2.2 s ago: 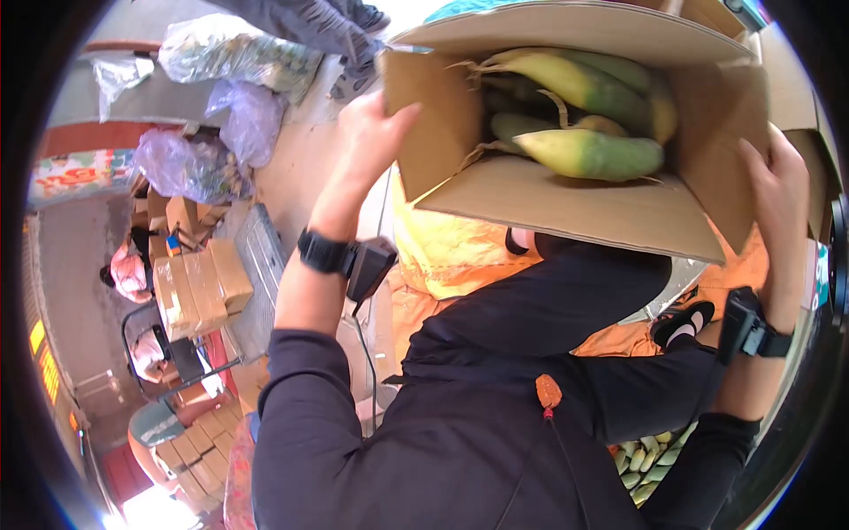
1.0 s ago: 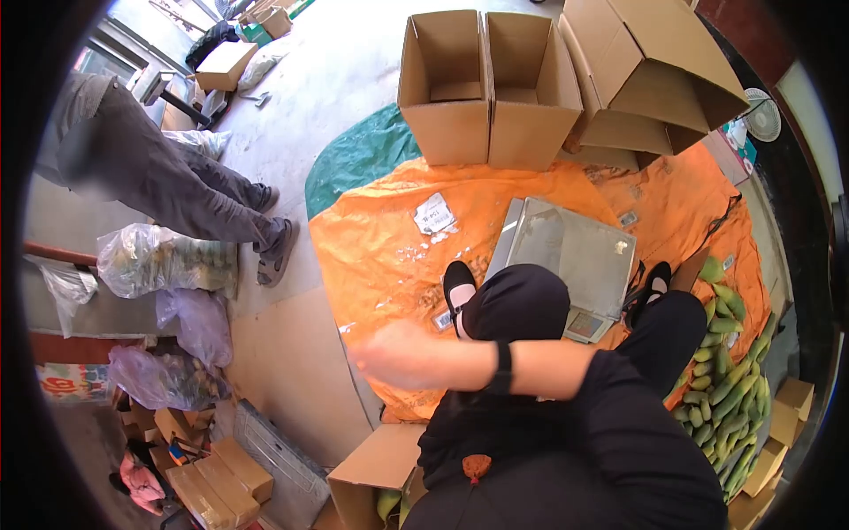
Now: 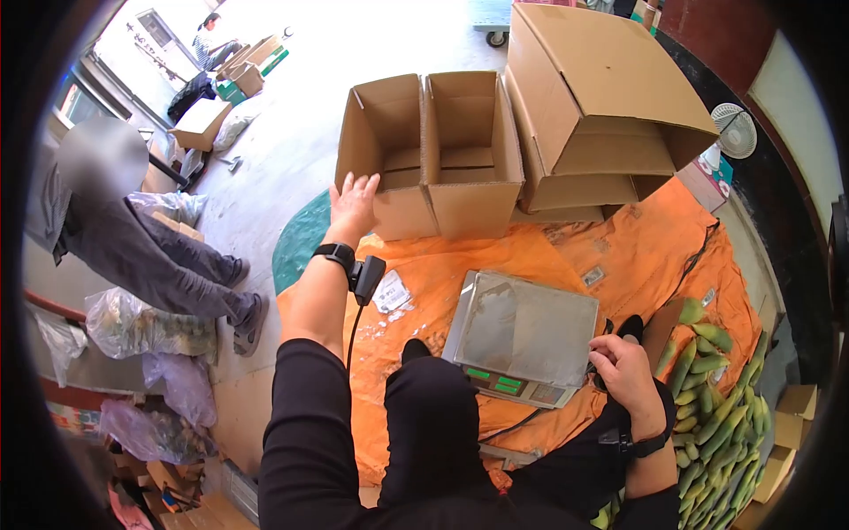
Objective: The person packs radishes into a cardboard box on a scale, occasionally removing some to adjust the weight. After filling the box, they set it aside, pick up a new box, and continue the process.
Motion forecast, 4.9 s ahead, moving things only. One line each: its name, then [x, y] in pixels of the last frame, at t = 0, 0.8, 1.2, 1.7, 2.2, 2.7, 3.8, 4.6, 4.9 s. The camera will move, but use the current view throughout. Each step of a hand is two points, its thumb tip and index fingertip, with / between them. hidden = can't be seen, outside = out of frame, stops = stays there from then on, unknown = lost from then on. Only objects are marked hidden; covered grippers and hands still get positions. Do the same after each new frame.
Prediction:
open cardboard box: [387, 156] [325, 261] [388, 286] [501, 301] [557, 298] [563, 316] [569, 324] stops
green radish with thin root: hidden hidden hidden hidden hidden hidden hidden [695, 361] [634, 365]
left hand: [374, 216]/[375, 170] [312, 272]/[316, 262] [387, 324]/[394, 309] [606, 366]/[601, 346] [525, 410]/[563, 344] [539, 393]/[540, 384] [534, 393]/[543, 384] [622, 385]/[690, 327] [599, 386]/[652, 333]
right hand: [595, 357]/[596, 347] [577, 350]/[578, 342] [585, 344]/[583, 336] [630, 341]/[626, 317] [666, 334]/[670, 309] [724, 387]/[726, 377] [628, 460]/[619, 462] [723, 389]/[708, 355] [674, 361]/[660, 335]

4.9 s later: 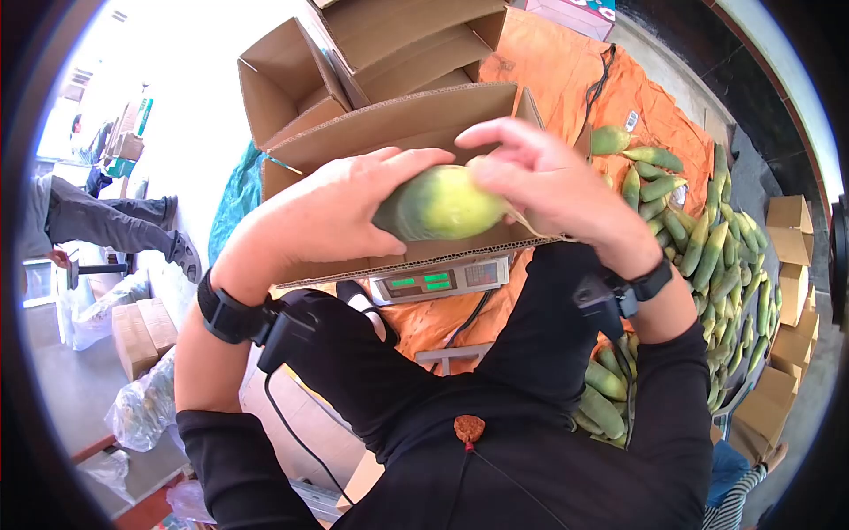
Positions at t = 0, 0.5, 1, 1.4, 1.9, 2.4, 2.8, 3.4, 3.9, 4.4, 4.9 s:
green radish with thin root: [444, 203] [395, 204] [409, 245] [404, 252] stops
green radish with yellow tip: [606, 253] [606, 253] [606, 253] [602, 252] [678, 192] [555, 110] [415, 193] [417, 205] [418, 216] stops
long curved green radish: hidden [675, 336] [675, 336] [675, 336] [675, 336] [675, 336] [675, 336] [675, 336] [675, 336] [635, 299] [648, 240]
left hand: [397, 244]/[442, 157] [381, 225]/[402, 194] [396, 259]/[409, 233] [403, 232]/[411, 212] [457, 169]/[477, 134] [466, 200]/[479, 102] [364, 223]/[383, 190] [383, 233]/[387, 198] [398, 202]/[403, 184] [390, 211]/[405, 177] [389, 202]/[410, 160]
right hand: [473, 174]/[465, 155] [622, 246]/[620, 246] [589, 244]/[583, 253] [596, 244]/[590, 254] [672, 197]/[686, 183] [561, 142]/[576, 80] [631, 218]/[634, 210] [599, 302]/[608, 291] [613, 282]/[628, 276] [607, 274]/[625, 278] [649, 250]/[659, 234]

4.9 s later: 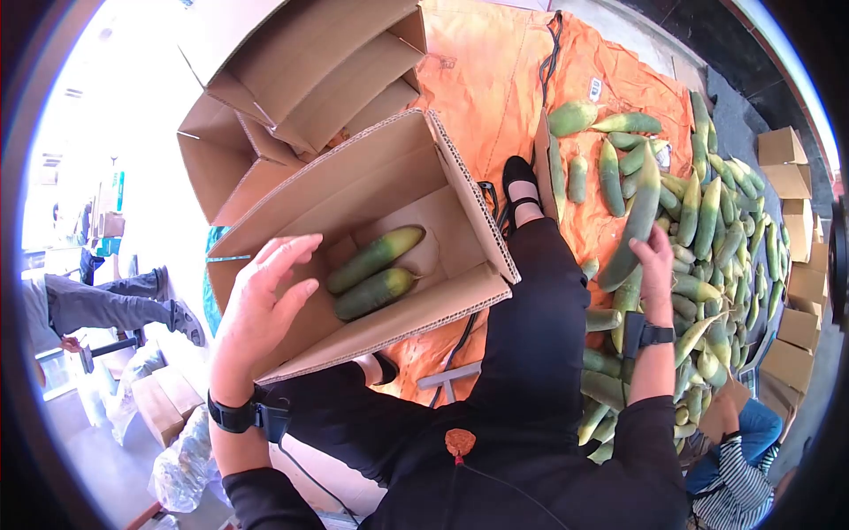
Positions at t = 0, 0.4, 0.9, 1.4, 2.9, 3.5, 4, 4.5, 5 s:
long curved green radish: [634, 223] [386, 193] [366, 252] [376, 225] hidden [398, 217] stops
short dull green radish: [610, 258] [610, 258] [610, 258] [610, 258] [452, 204] [383, 257] [437, 258] [438, 269] [438, 269]
tapered radish with long root: hidden hidden hidden hidden hidden hidden [628, 279] [629, 258] [506, 151]
left hand: [309, 289]/[318, 239] [273, 371]/[231, 335] [297, 315]/[276, 270] [327, 274]/[317, 240] [432, 305]/[438, 187] [358, 278]/[356, 280] [422, 272]/[427, 264] [361, 246]/[376, 221] [284, 270]/[293, 164]
right hand: [635, 242]/[643, 219] [558, 299]/[467, 183] [551, 141]/[515, 79] [603, 260]/[602, 256] [470, 329]/[420, 241] [607, 274]/[610, 259] [596, 321]/[598, 309] [653, 294]/[657, 258] [624, 197]/[614, 129]

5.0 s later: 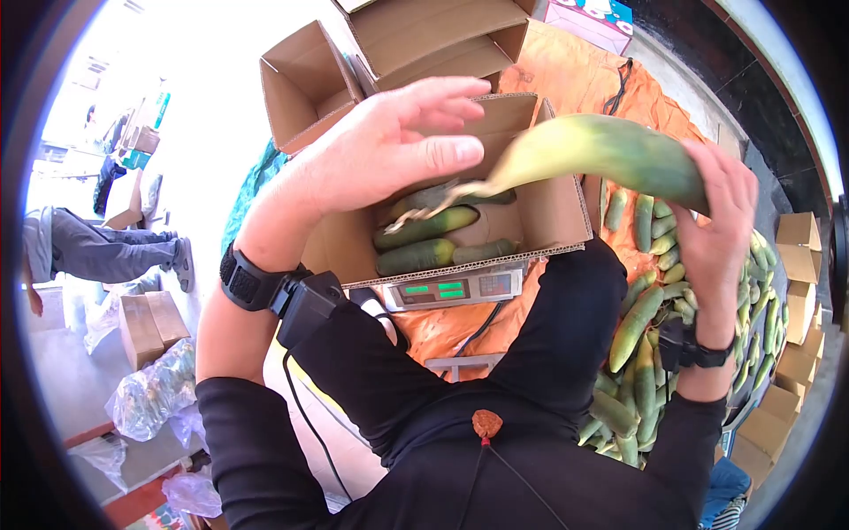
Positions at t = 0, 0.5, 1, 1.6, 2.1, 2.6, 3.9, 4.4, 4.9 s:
tapered radish with long root: [597, 152] [446, 182] [475, 207] [469, 232] stops
small stubby radish: hidden hidden hidden hidden [681, 319] [539, 173] [401, 221] stops
large thick green radish: [635, 326] [635, 326] [635, 326] [635, 326] [635, 326] [635, 326] [635, 326] [640, 325] [694, 213]
left hand: [476, 153]/[482, 90] [406, 194]/[399, 185] [456, 210]/[444, 210] [435, 201]/[443, 179] [388, 217]/[403, 190] [467, 216]/[496, 136] [389, 234]/[404, 203] [384, 229]/[392, 202] [389, 206]/[415, 132]
right hand: [684, 193]/[690, 144] [624, 181]/[632, 139] [654, 322]/[663, 318] [653, 346]/[668, 333] [677, 319]/[693, 307] [548, 202]/[571, 119] [595, 327]/[607, 341] [638, 326]/[628, 330] [727, 286]/[708, 261]

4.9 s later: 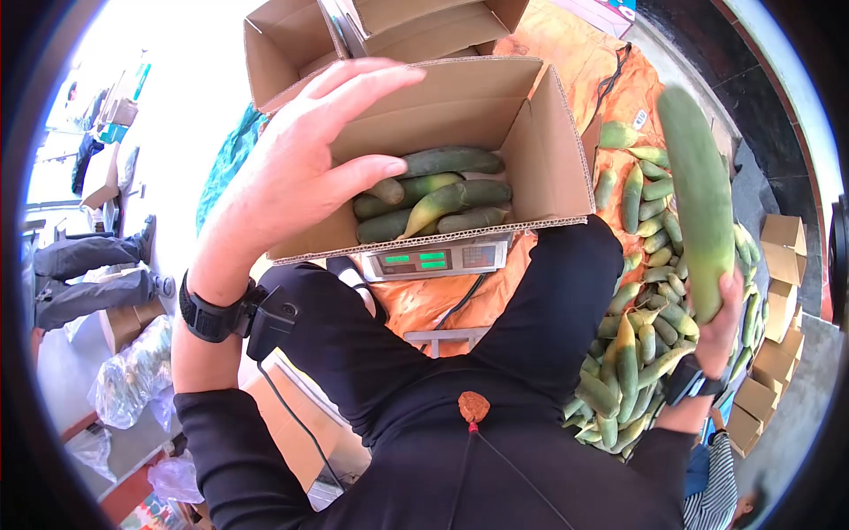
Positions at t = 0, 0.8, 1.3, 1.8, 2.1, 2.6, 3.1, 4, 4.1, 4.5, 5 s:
large thick green radish: [698, 199] [435, 181] [438, 220] [429, 216] stops
dark green and yellow radish: [626, 364] [626, 364] [629, 347] [630, 334] [632, 310] [538, 164] [425, 168] [441, 178] stops
small pale green radish: hidden hidden hidden hidden hidden hidden hidden hidden hidden [672, 298] [539, 147]
left hand: [380, 161]/[417, 79] [415, 206]/[444, 154] [432, 214]/[443, 196] [425, 202]/[437, 158] [379, 202]/[407, 160] [455, 220]/[521, 109] [396, 192]/[395, 151] [402, 191]/[415, 163] [401, 194]/[413, 166] [390, 184]/[404, 156] [472, 218]/[500, 126]
right hand: [726, 275]/[706, 249] [666, 148]/[658, 138] [619, 322]/[622, 321] [618, 363]/[635, 353] [624, 342]/[646, 319] [583, 210]/[587, 123] [643, 187]/[646, 169] [639, 335]/[640, 330] [639, 337]/[639, 332] [687, 291]/[695, 287] [585, 165]/[560, 115]

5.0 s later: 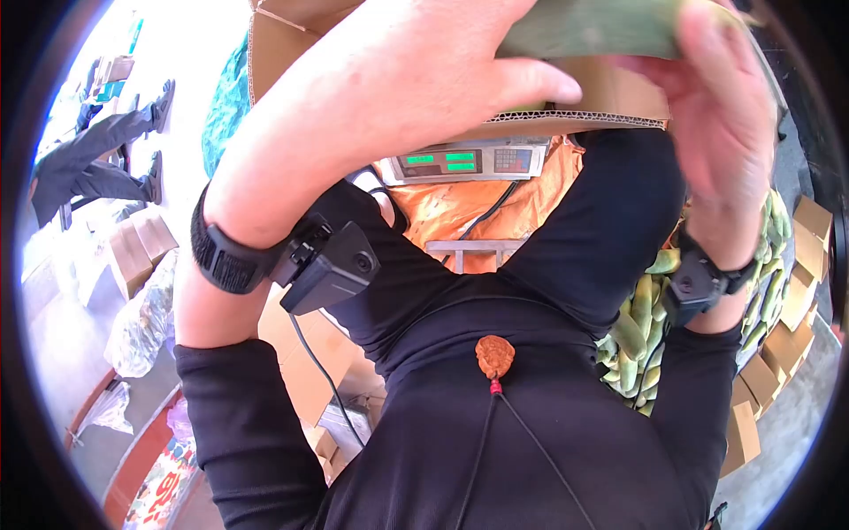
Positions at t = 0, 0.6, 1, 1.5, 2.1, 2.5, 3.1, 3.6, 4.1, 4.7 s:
small pale green radish: [604, 26] [392, 39] [399, 52] stops
long pale green radish: hidden hidden hidden [683, 284] [680, 277] [724, 224] [507, 2] [487, 27] stops
left hand: [534, 68]/outside [371, 55]/[386, 20] [374, 54]/[399, 20] [388, 69]/[406, 38] [407, 83]/[427, 51] [408, 51]/outside [435, 36]/outside [449, 26]/[454, 0] [348, 55]/[367, 20] [362, 103]/[377, 67]
right hand: [700, 19]/outside [735, 143]/[735, 130] [708, 239]/[709, 233] [624, 297]/[629, 292] [656, 298]/[672, 305] [703, 257]/[717, 252] [620, 26]/outside [708, 171]/[715, 155] [649, 261]/[653, 255] [605, 284]/[609, 277]

